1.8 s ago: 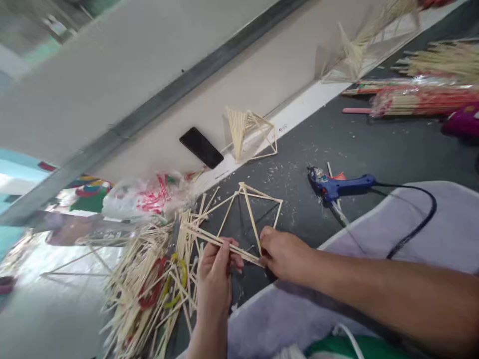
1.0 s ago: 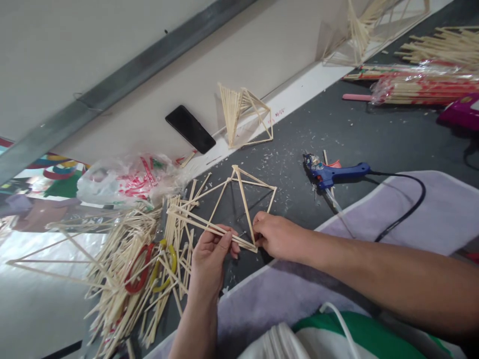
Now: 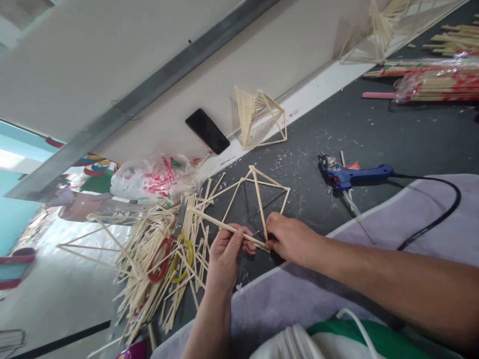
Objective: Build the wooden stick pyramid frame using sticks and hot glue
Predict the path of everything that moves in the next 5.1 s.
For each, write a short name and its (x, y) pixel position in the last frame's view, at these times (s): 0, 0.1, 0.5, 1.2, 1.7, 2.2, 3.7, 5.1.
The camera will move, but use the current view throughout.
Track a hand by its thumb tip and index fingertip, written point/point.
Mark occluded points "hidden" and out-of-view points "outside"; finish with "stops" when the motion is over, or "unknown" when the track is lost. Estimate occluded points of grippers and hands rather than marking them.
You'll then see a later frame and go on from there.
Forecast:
blue hot glue gun: (352, 177) (352, 177) (352, 177) (352, 177) (352, 177) (352, 177) (366, 143) (252, 266)
thin wooden stick: (229, 228) (229, 229) (229, 227) (232, 227) (230, 232) (228, 236) (159, 272) (159, 286)
left hand: (243, 232)/(243, 231) (243, 231)/(244, 232) (248, 233)/(247, 233) (247, 235)/(249, 235) (245, 237)/(242, 233) (238, 243)/(240, 242) (175, 271)/(185, 271) (151, 294)/(161, 266)
right hand: (270, 244)/(270, 244) (270, 244)/(270, 243) (271, 242)/(270, 242) (271, 245)/(268, 244) (271, 247)/(267, 246) (271, 250)/(270, 244) (352, 170)/(342, 163) (241, 305)/(249, 281)

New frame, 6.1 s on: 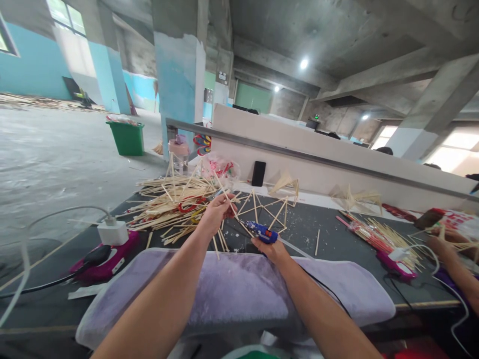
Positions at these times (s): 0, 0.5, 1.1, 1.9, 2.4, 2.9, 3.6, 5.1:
blue hot glue gun: (263, 232) (257, 232) (262, 231) (260, 233) (260, 235) (283, 222) stops
thin wooden stick: (226, 196) (227, 197) (228, 197) (230, 198) (230, 199) (235, 230) (237, 233) (239, 233)
left hand: (232, 200)/(234, 198) (233, 201)/(234, 196) (232, 201)/(235, 196) (236, 204)/(237, 200) (235, 203)/(237, 200) (240, 232)/(244, 233) (242, 236)/(247, 237) (243, 237)/(247, 236)
right hand: (253, 240)/(258, 246) (252, 241)/(258, 244) (254, 239)/(257, 237) (253, 241)/(259, 243) (255, 242)/(261, 245) (272, 225)/(272, 227) stops

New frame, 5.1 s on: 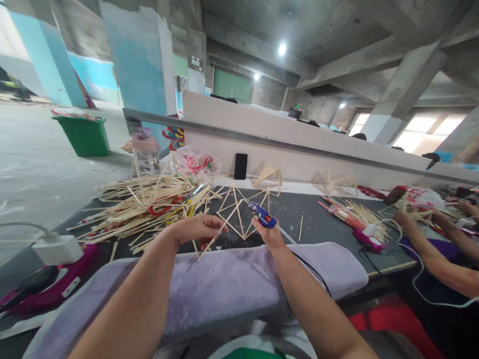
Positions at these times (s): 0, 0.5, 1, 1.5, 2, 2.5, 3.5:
blue hot glue gun: (263, 215) (261, 216) (254, 222) (283, 213) (302, 224) (305, 230) (305, 230)
thin wooden stick: (218, 232) (218, 233) (217, 208) (217, 206) (231, 213) (234, 212) (238, 205)
left hand: (222, 235)/(227, 233) (224, 236)/(228, 234) (221, 215)/(223, 212) (222, 212)/(223, 209) (236, 219)/(235, 218) (241, 217)/(236, 216) (243, 214)/(238, 215)
right hand: (253, 219)/(256, 222) (253, 220)/(255, 223) (248, 229)/(251, 225) (278, 220)/(281, 217) (305, 236)/(304, 224) (259, 221)/(255, 212) (249, 228)/(245, 228)

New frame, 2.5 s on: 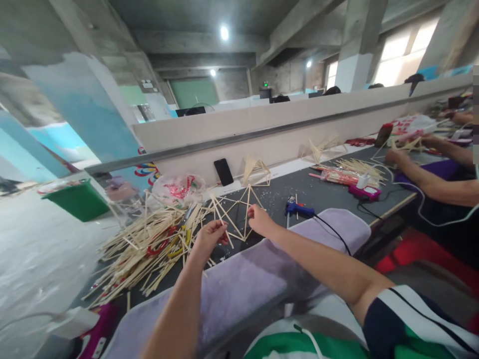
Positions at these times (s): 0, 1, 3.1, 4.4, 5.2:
thin wooden stick: (222, 223) (225, 215) (223, 213) stops
left hand: (229, 226)/(227, 226) (233, 220)/(229, 223) (231, 223)/(230, 223) (233, 223)/(227, 216) (233, 224)/(228, 217)
right hand: (253, 219)/(246, 213) (246, 230)/(243, 230) (218, 210)/(221, 211) (223, 208)/(223, 212) (224, 209)/(223, 212)

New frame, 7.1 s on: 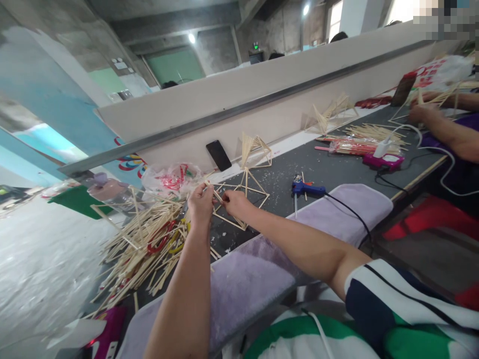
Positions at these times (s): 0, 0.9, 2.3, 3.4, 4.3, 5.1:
thin wooden stick: (220, 199) (222, 201) (226, 206) stops
left hand: (213, 186)/(213, 183) (222, 195)/(222, 200) (222, 197)/(226, 201) stops
right hand: (221, 202)/(221, 204) (221, 202)/(222, 203) (245, 220)/(242, 216) (242, 224)/(240, 222) (242, 227)/(239, 224) (238, 214)/(237, 213)

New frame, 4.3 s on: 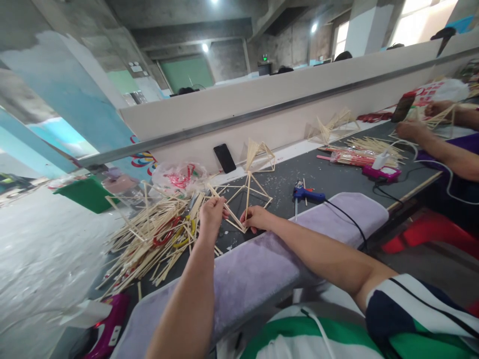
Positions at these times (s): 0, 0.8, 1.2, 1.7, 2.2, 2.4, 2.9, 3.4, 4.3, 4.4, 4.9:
left hand: (224, 198)/(227, 202) (227, 198)/(230, 202) (228, 197)/(231, 201) (228, 197)/(230, 201) (216, 187)/(213, 188) (221, 186)/(221, 190) (221, 187)/(223, 192) (222, 186)/(218, 181) (229, 200)/(224, 202) (234, 205)/(229, 210) (241, 211)/(236, 217)
right hand: (244, 227)/(242, 223) (241, 214)/(240, 213) (240, 217)/(239, 217) (238, 220)/(238, 224) (239, 221)/(238, 226) stops

